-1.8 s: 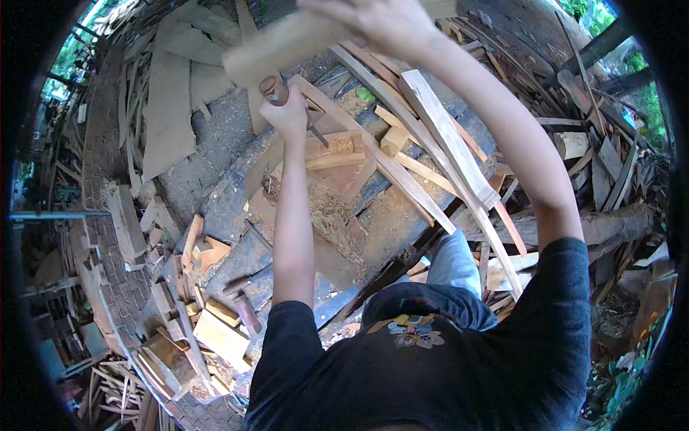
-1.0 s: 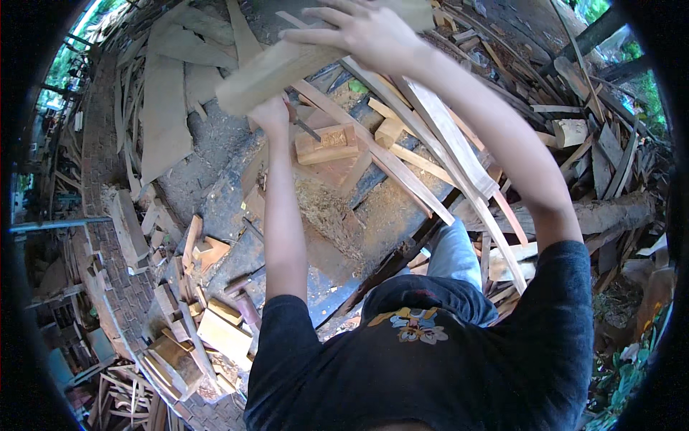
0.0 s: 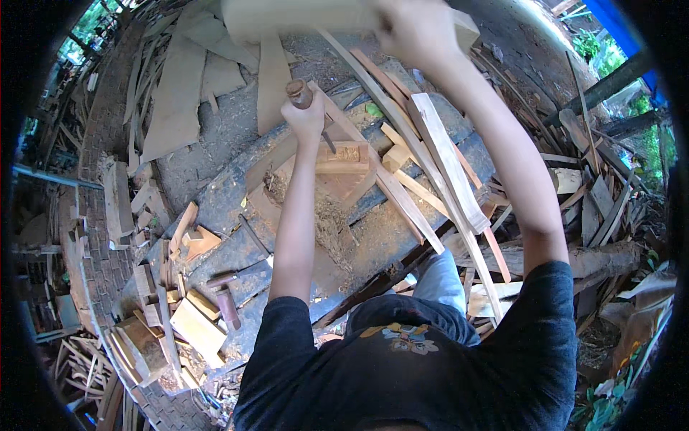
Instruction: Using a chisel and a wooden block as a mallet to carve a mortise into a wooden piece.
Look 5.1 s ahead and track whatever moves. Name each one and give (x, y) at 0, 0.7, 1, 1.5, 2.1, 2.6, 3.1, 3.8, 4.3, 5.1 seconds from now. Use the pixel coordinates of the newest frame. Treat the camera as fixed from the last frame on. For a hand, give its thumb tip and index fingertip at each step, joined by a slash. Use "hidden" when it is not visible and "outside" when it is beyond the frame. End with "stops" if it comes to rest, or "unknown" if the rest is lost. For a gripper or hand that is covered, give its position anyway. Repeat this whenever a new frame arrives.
wooden-handled chisel: (313, 119) (310, 122) (315, 116) (307, 119) (284, 169) (265, 153) (277, 175) (313, 159) (276, 143) (273, 156)
long wooden mallet block: (350, 15) (353, 64) (388, 150) (376, 174) (377, 174) (382, 172) (439, 253) (428, 251) (436, 253) (397, 187)
left hand: (316, 91)/(314, 98) (314, 92)/(311, 97) (314, 86)/(309, 93) (295, 89)/(289, 93) (240, 168)/(248, 175) (265, 126)/(258, 128) (315, 169)/(319, 137) (322, 178)/(305, 164) (267, 123)/(265, 123) (228, 128)/(230, 142)
right hand: (384, 20)/outside (389, 76)/(380, 27) (381, 164)/(396, 137) (357, 173)/(385, 171) (360, 167)/(388, 168) (363, 169)/(387, 168) (427, 251)/(439, 245) (417, 255)/(430, 246) (428, 254)/(435, 250) (392, 204)/(407, 179)

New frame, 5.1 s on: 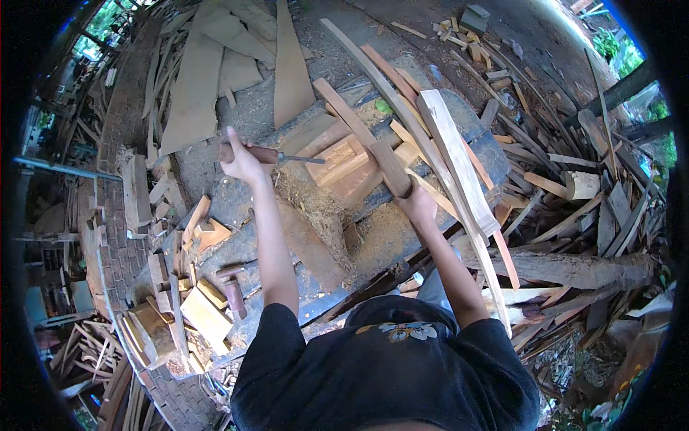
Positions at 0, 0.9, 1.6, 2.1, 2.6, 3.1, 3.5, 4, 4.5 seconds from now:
wooden-handled chisel: (272, 156) (322, 138) (333, 105) (287, 146) (283, 156) (283, 154) (285, 153) stops
long wooden mallet block: (401, 185) (380, 238) (390, 232) (389, 236) (389, 236) (390, 235) (389, 236) (401, 229) (419, 229)
left hand: (228, 130)/(231, 143) (331, 128)/(303, 106) (340, 103)/(281, 85) (279, 116)/(279, 121) (262, 134)/(263, 139) (259, 133)/(262, 140) (267, 129)/(269, 137) (274, 127)/(280, 135) (280, 127)/(283, 132)
right hand: (395, 203)/(412, 177) (385, 259)/(389, 230) (393, 258)/(401, 229) (393, 260)/(401, 231) (394, 261)/(401, 233) (395, 258)/(402, 231) (396, 259)/(402, 231) (405, 254)/(412, 223) (419, 254)/(430, 224)

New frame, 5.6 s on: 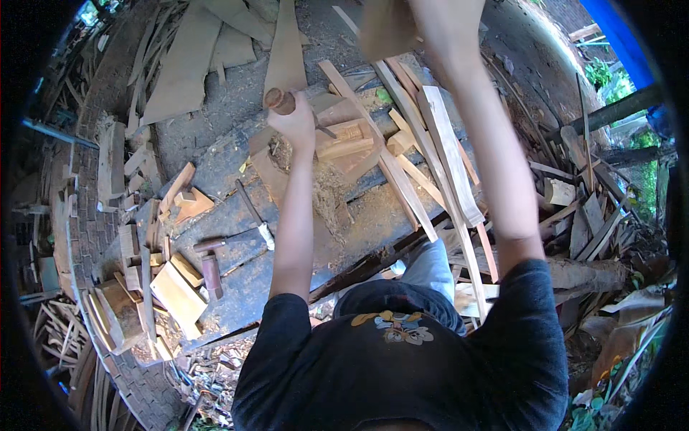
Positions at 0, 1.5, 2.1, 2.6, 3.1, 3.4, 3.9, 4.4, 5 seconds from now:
wooden-handled chisel: (298, 115) (321, 115) (318, 104) (312, 108) (314, 109) (290, 138) (275, 138) (292, 131) (308, 131)
long wooden mallet block: (396, 24) (382, 56) (426, 46) (373, 74) (381, 67) (404, 146) (392, 179) (396, 186) (398, 190)
left hand: (299, 91)/(301, 96) (326, 90)/(321, 89) (321, 85)/(318, 89) (318, 87)/(317, 93) (316, 86)/(315, 92) (254, 124)/(258, 129) (231, 128)/(236, 134) (263, 110)/(265, 117) (290, 107)/(294, 115)
right hand: outside (412, 52)/(375, 4) (433, 18)/outside (403, 69)/(381, 17) (403, 82)/(382, 38) (398, 157)/(413, 129) (381, 188)/(399, 163) (388, 201)/(404, 173) (393, 207)/(408, 180)

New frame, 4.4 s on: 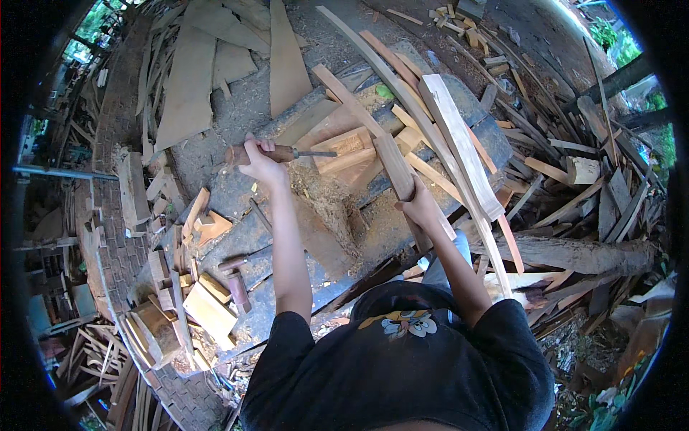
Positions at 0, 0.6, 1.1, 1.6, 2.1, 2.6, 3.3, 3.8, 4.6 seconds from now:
wooden-handled chisel: (284, 154) (297, 155) (290, 137) (299, 139) (294, 143) (295, 132) (288, 176) (209, 239) (272, 329)
long wooden mallet block: (405, 189) (408, 192) (395, 107) (305, 85) outside (332, 66) (411, 187) (406, 214) (393, 225)
left hand: (251, 139)/(254, 146) (274, 134)/(279, 141) (296, 115)/(295, 122) (308, 116)/(304, 118) (306, 120)/(304, 122) (303, 112)/(299, 112) (249, 173)/(256, 174) (222, 212)/(220, 217) (283, 305)/(276, 307)
right hand: (397, 205)/(412, 173) (403, 211)/(417, 180) (429, 130)/(403, 77) (379, 83)/(315, 59) (389, 33)/outside (348, 14)/outside (405, 192)/(413, 169) (399, 223)/(413, 205) (335, 160)/(326, 137)

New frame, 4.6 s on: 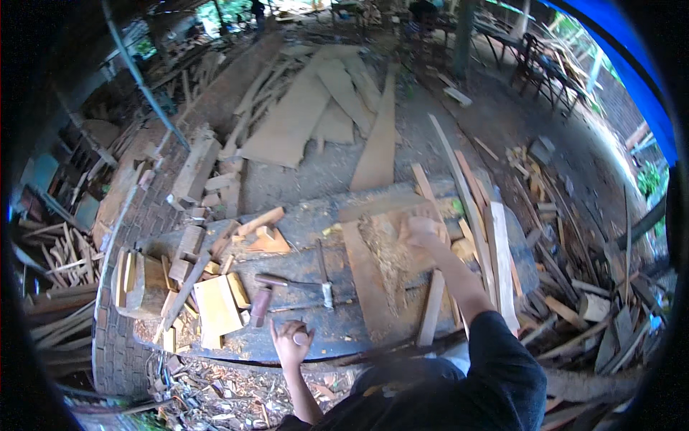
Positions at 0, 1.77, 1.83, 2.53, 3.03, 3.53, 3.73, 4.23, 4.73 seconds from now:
small mortised wood piece: (420, 226) (291, 296) stops
metal file with white-wrapped handle: (324, 275) (330, 278) (332, 275) (317, 272) (375, 246) (423, 240) (422, 240) (416, 206) (421, 222)
left hand: (312, 328)/(304, 327) (320, 349)/(314, 335) (324, 352)/(314, 341) (320, 314)/(323, 309) (390, 286)/(394, 282) (392, 243)/(378, 231) (387, 246)/(373, 234) stops
right hand: (409, 238)/(409, 217) (334, 316)/(344, 307) (332, 312)/(341, 306) (342, 310)/(340, 308) (374, 313)/(386, 283) (432, 274)/(433, 252) (433, 270)/(431, 251) (420, 219)/(422, 214) (433, 242)/(433, 236)

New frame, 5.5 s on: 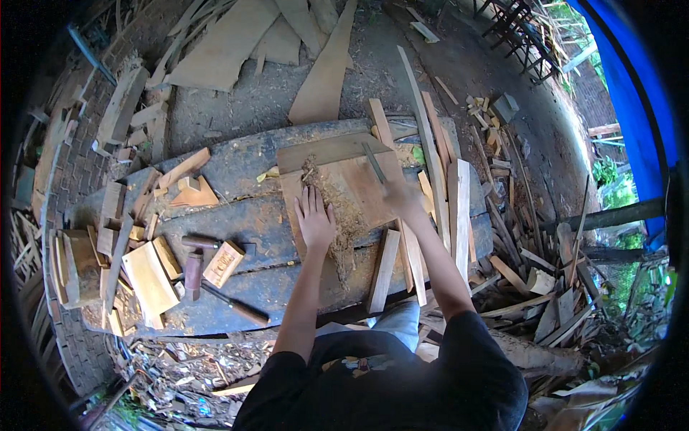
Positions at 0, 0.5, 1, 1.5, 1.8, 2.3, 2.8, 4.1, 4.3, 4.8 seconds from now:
metal file with white-wrapped handle: (378, 169) (370, 152) (375, 182) (370, 178) (369, 173) (360, 157) (364, 170) (373, 203) (367, 185) (361, 174)
left hand: (326, 206)/(312, 191) (344, 188)/(330, 169) (379, 187)/(357, 161) (378, 188)/(358, 149) (374, 181)/(351, 150) (361, 161)/(348, 142) (371, 180)/(348, 150) (381, 218)/(357, 165) (373, 200)/(352, 150) (365, 184)/(347, 146)
right hand: (384, 195)/(381, 183) (374, 175)/(374, 167) (390, 223)/(388, 202) (387, 214)/(382, 192) (384, 204)/(379, 183) (363, 172)/(362, 160) (371, 194)/(369, 179) (387, 241)/(381, 217) (375, 218)/(372, 198) (370, 203)/(367, 184)

